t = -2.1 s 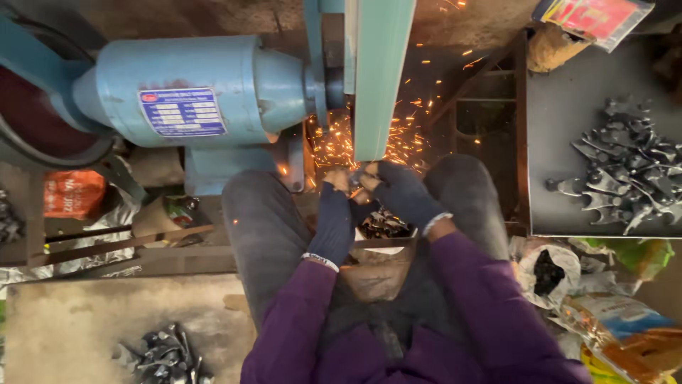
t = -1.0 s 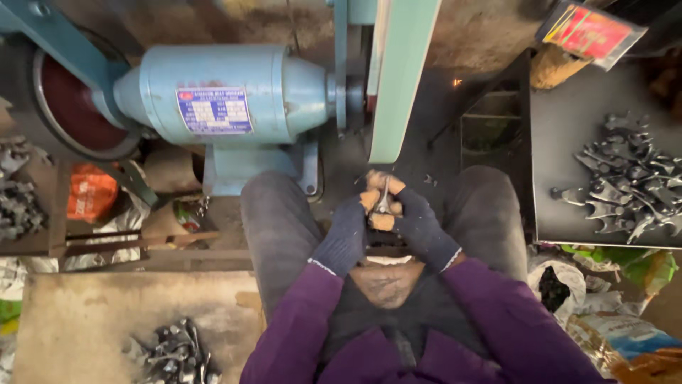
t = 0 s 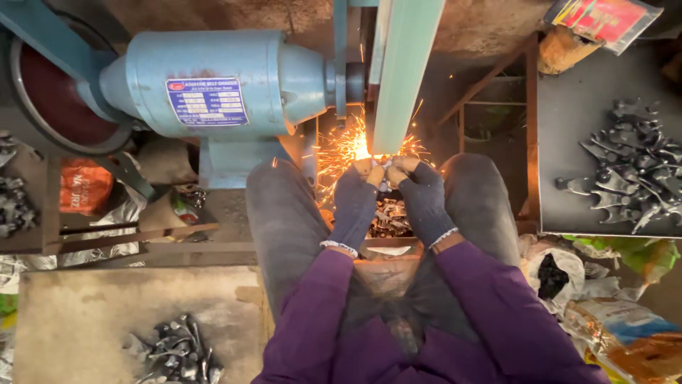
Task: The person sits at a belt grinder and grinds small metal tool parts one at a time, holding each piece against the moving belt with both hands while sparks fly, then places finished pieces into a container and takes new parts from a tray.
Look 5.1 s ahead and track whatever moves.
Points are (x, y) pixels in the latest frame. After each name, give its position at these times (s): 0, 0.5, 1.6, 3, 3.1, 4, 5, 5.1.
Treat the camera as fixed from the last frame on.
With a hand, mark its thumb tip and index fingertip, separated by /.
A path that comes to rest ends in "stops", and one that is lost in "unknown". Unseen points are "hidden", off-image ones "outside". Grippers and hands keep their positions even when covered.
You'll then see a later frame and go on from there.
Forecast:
small forked metal part: (385, 174) (388, 194) hidden hidden hidden hidden hidden hidden
small forked metal part: (574, 185) (560, 188) (397, 159) (374, 171) (380, 176) (383, 167) (360, 160) (360, 159)
left hand: (376, 169)/(377, 167) (404, 201)/(391, 189) (392, 166)/(395, 163) (358, 173)/(364, 167) (362, 177)/(364, 174) (375, 163)/(378, 168) (353, 161)/(348, 164) (350, 162)/(345, 165)
right hand: (389, 171)/(387, 164) (558, 188)/(558, 165) (407, 163)/(413, 154) (380, 174)/(384, 166) (387, 186)/(384, 174) (383, 177)/(376, 179) (367, 165)/(370, 168) (365, 169)/(368, 167)

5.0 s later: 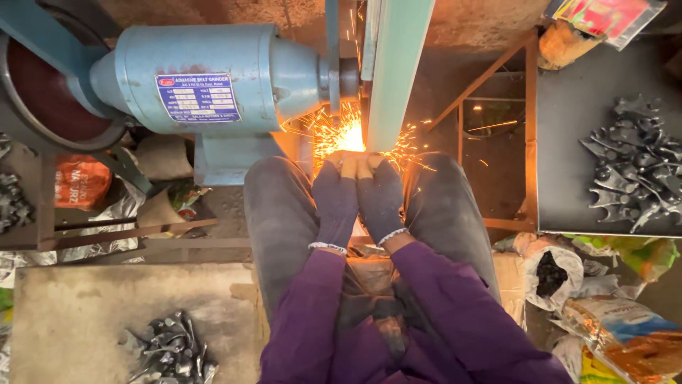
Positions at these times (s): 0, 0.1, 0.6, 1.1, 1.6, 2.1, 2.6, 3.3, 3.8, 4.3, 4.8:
small forked metal part: (356, 157) (355, 156) (379, 170) (377, 163) (378, 186) (377, 168) (378, 165) (380, 207) hidden hidden hidden
small forked metal part: hidden hidden hidden hidden hidden hidden hidden hidden (580, 131) (391, 174) (385, 163)
left hand: (349, 157)/(344, 161) (346, 159)/(341, 161) (367, 183)/(372, 175) (367, 173)/(373, 166) (373, 175)/(386, 188) (363, 162)/(382, 163) (370, 166)/(370, 164) (396, 208)/(380, 192) (394, 208)/(383, 200) (376, 181)/(380, 164) (375, 166)/(377, 160)
right hand: (363, 162)/(366, 164) (361, 166)/(364, 164) (378, 195)/(380, 164) (376, 173)/(362, 160) (369, 204)/(365, 170) (373, 163)/(371, 163) (382, 168)/(379, 159) (611, 101)/(635, 94) (572, 133)/(580, 124) (396, 181)/(406, 154) (388, 172)/(380, 175)

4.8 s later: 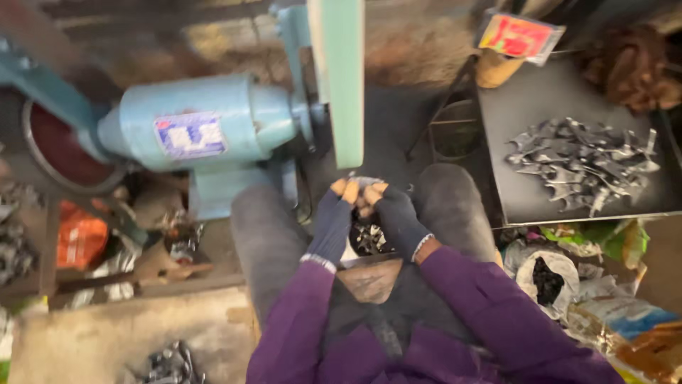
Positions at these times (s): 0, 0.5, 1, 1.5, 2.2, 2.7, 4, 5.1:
small forked metal part: (362, 182) (375, 165) (354, 178) (344, 181) (367, 179) (360, 181) (346, 193) (358, 205)
left hand: (353, 185)/(355, 181) (381, 174)/(382, 176) (344, 181)/(348, 180) (331, 188)/(340, 185) (369, 179)/(372, 187) (356, 180)/(360, 181) (337, 192)/(344, 191) (352, 196)/(368, 204)
right hand: (366, 190)/(359, 194) (382, 153)/(382, 138) (360, 184)/(362, 184) (346, 187)/(349, 188) (376, 186)/(370, 194) (368, 184)/(365, 184) (353, 193)/(352, 187) (351, 220)/(344, 186)

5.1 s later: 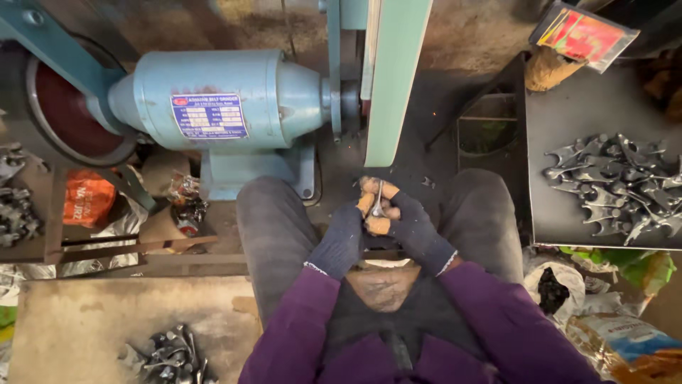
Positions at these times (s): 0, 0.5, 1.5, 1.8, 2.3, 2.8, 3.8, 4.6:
small forked metal part: (377, 203) (375, 185) (388, 210) hidden hidden hidden hidden hidden
small forked metal part: (565, 173) (565, 173) (565, 154) (527, 137) (385, 184) (399, 164) (360, 173) (381, 178)
left hand: (370, 191)/(386, 202) (365, 178)/(383, 182) (402, 215)/(385, 194) (408, 205)/(403, 196) (370, 190)/(372, 186) (405, 176)/(405, 175) (353, 179)/(356, 177) (379, 175)/(379, 174)
right hand: (370, 221)/(366, 183) (374, 180)/(370, 179) (551, 180)/(546, 149) (520, 143)/(522, 132) (381, 188)/(377, 200) (411, 154)/(411, 137) (364, 182)/(369, 182) (387, 188)/(381, 199)

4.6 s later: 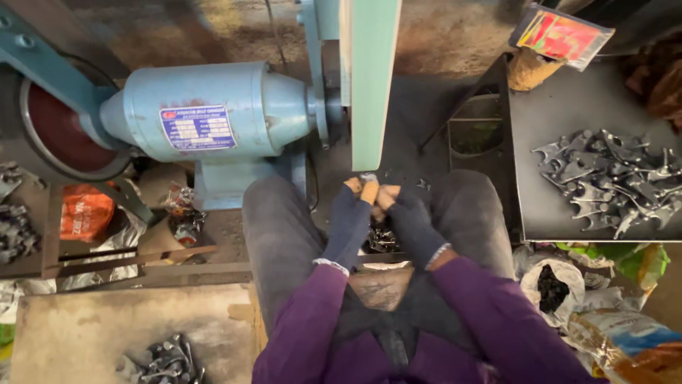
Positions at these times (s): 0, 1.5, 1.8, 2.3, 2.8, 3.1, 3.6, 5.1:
small forked metal part: (371, 181) (344, 178) (361, 188) (369, 181) (370, 205) (370, 190) (372, 189) hidden
small forked metal part: (551, 151) (551, 151) (551, 151) (551, 151) (551, 151) (551, 151) (551, 151) (371, 196)
left hand: (370, 179)/(370, 178) (338, 183)/(340, 182) (349, 187)/(357, 191) (356, 187)/(365, 185) (361, 197)/(377, 201) (356, 190)/(375, 190) (368, 190)/(370, 193) (357, 201)/(350, 188)
right hand: (378, 191)/(372, 203) (354, 194)/(355, 188) (364, 198)/(359, 188) (365, 190)/(355, 180) (361, 224)/(356, 187) (364, 194)/(359, 188) (376, 198)/(372, 184) (373, 203)/(376, 203)

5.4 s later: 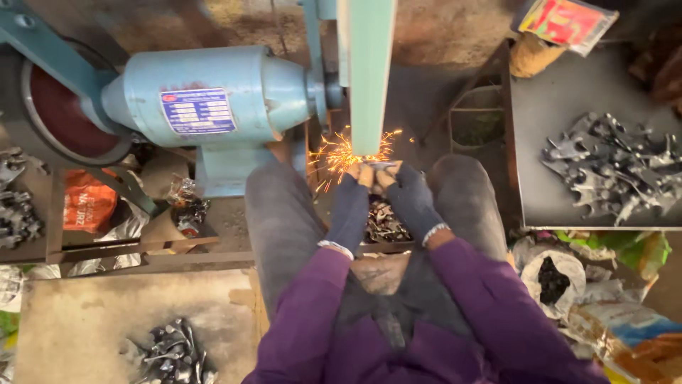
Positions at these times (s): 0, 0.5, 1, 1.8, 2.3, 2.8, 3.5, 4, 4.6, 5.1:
small forked metal part: (378, 166) (385, 158) (361, 162) (380, 166) (362, 169) (375, 166) (346, 162) (369, 177) stops
left hand: (368, 169)/(376, 168) (379, 174)/(380, 168) (348, 163)/(348, 161) (380, 167)/(386, 175) (359, 165)/(359, 164) (369, 169)/(373, 166) (340, 169)/(338, 170) (369, 188)/(370, 189) (358, 178)/(366, 176) (357, 182)/(375, 183)
right hand: (381, 176)/(385, 174) (398, 164)/(399, 156) (364, 169)/(366, 169) (390, 176)/(385, 182) (363, 183)/(352, 187) (395, 165)/(395, 161) (351, 170)/(354, 171) (368, 205)/(365, 172) (360, 198)/(356, 170) (362, 195)/(354, 173)

